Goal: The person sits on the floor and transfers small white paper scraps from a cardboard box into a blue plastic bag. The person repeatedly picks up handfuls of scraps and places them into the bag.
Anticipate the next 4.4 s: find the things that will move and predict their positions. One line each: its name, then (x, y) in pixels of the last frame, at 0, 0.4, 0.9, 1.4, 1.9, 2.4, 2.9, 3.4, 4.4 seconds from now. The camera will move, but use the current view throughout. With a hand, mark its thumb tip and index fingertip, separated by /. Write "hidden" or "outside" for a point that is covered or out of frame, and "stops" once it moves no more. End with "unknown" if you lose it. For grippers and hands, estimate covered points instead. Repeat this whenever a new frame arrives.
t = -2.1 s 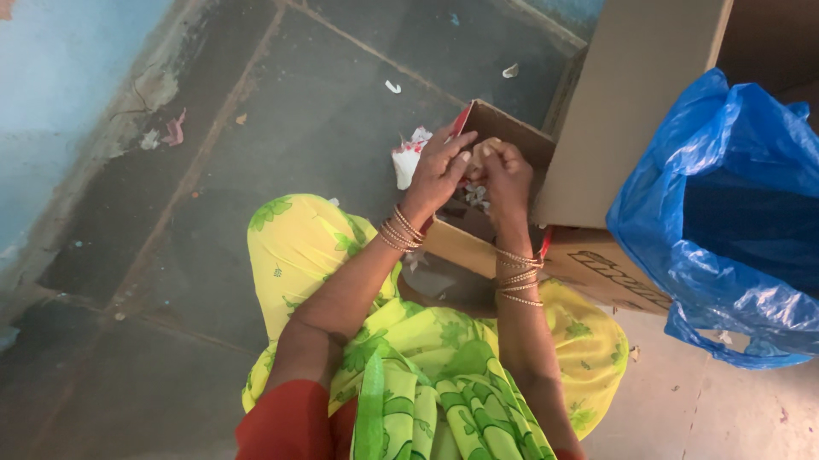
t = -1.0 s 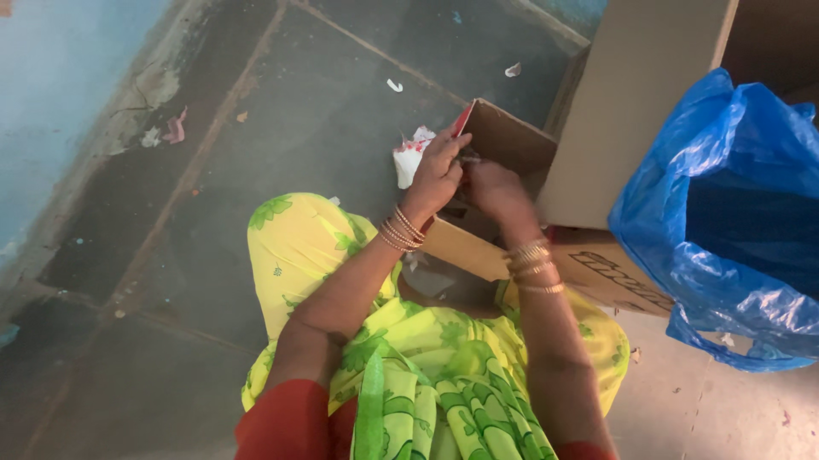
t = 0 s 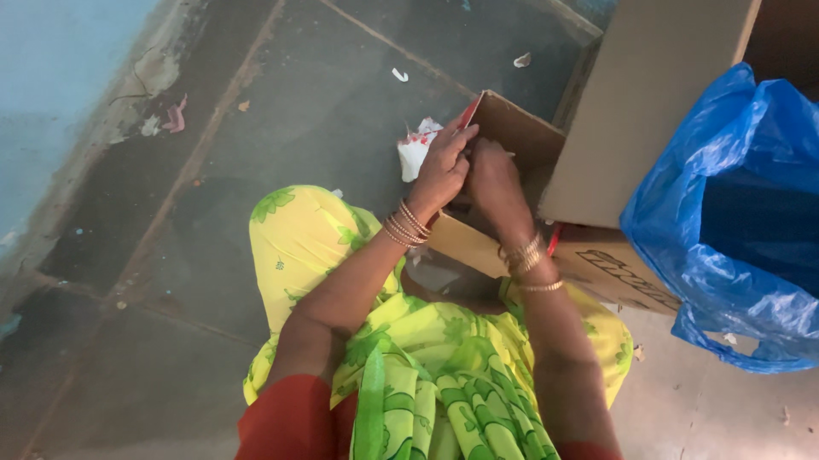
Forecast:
handful of white paper scraps: (502, 155) (650, 187) (758, 192) hidden hidden hidden hidden hidden hidden
right hand: (466, 157)/(468, 153) (679, 185)/(676, 176) (765, 205)/(784, 189) (525, 167)/(525, 147) (449, 167)/(453, 147) (451, 171)/(452, 155) (458, 157)/(460, 141) (463, 147)/(463, 131) (558, 170)/(566, 149)

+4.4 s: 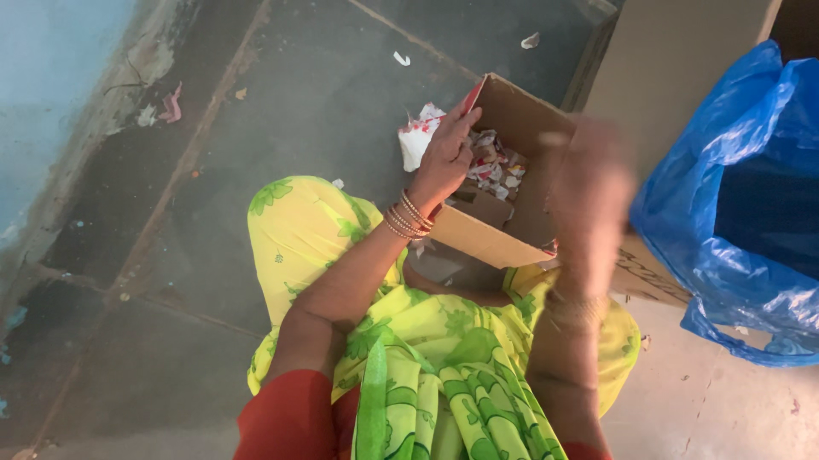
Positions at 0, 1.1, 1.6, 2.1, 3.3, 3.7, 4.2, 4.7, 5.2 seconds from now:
red paper scrap: hidden hidden hidden hidden (569, 101) (756, 158) hidden hidden hidden
right hand: (563, 160)/(572, 138) (468, 135)/(472, 124) (747, 167)/(752, 165) (520, 144)/(517, 133) (572, 120)/(569, 112) (784, 170)/(787, 162) (467, 150)/(468, 143) (467, 158)/(467, 152) (511, 146)/(509, 133)

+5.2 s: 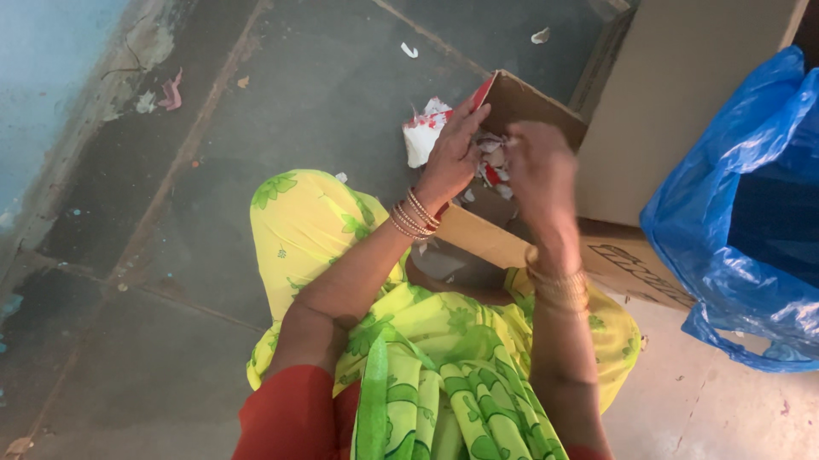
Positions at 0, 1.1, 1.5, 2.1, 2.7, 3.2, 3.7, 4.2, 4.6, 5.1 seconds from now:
handful of mixed paper scraps: hidden hidden hidden (492, 137) (791, 190) (811, 198) hidden hidden hidden hidden
right hand: (520, 147)/(519, 133) (465, 161)/(467, 147) (466, 155)/(466, 139) (490, 129)/(495, 128) (815, 184)/(806, 176) outside/(784, 204) (559, 164)/(561, 155) (462, 146)/(462, 138) (462, 158)/(460, 139) (533, 145)/(532, 136)

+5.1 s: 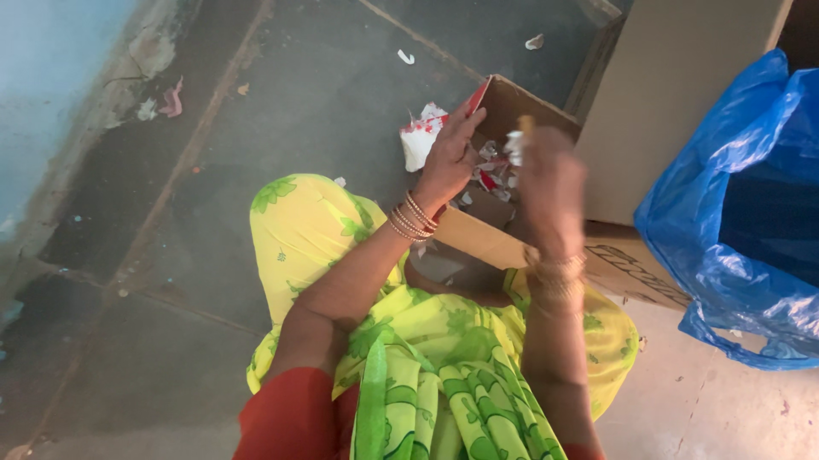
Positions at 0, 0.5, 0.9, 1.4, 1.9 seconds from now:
handful of white and brown paper scraps: (518, 142) (781, 185) hidden hidden hidden
right hand: (530, 148)/(529, 139) (818, 202)/(811, 207) (504, 161)/(503, 147) (452, 173)/(449, 154) (449, 165)/(449, 136)

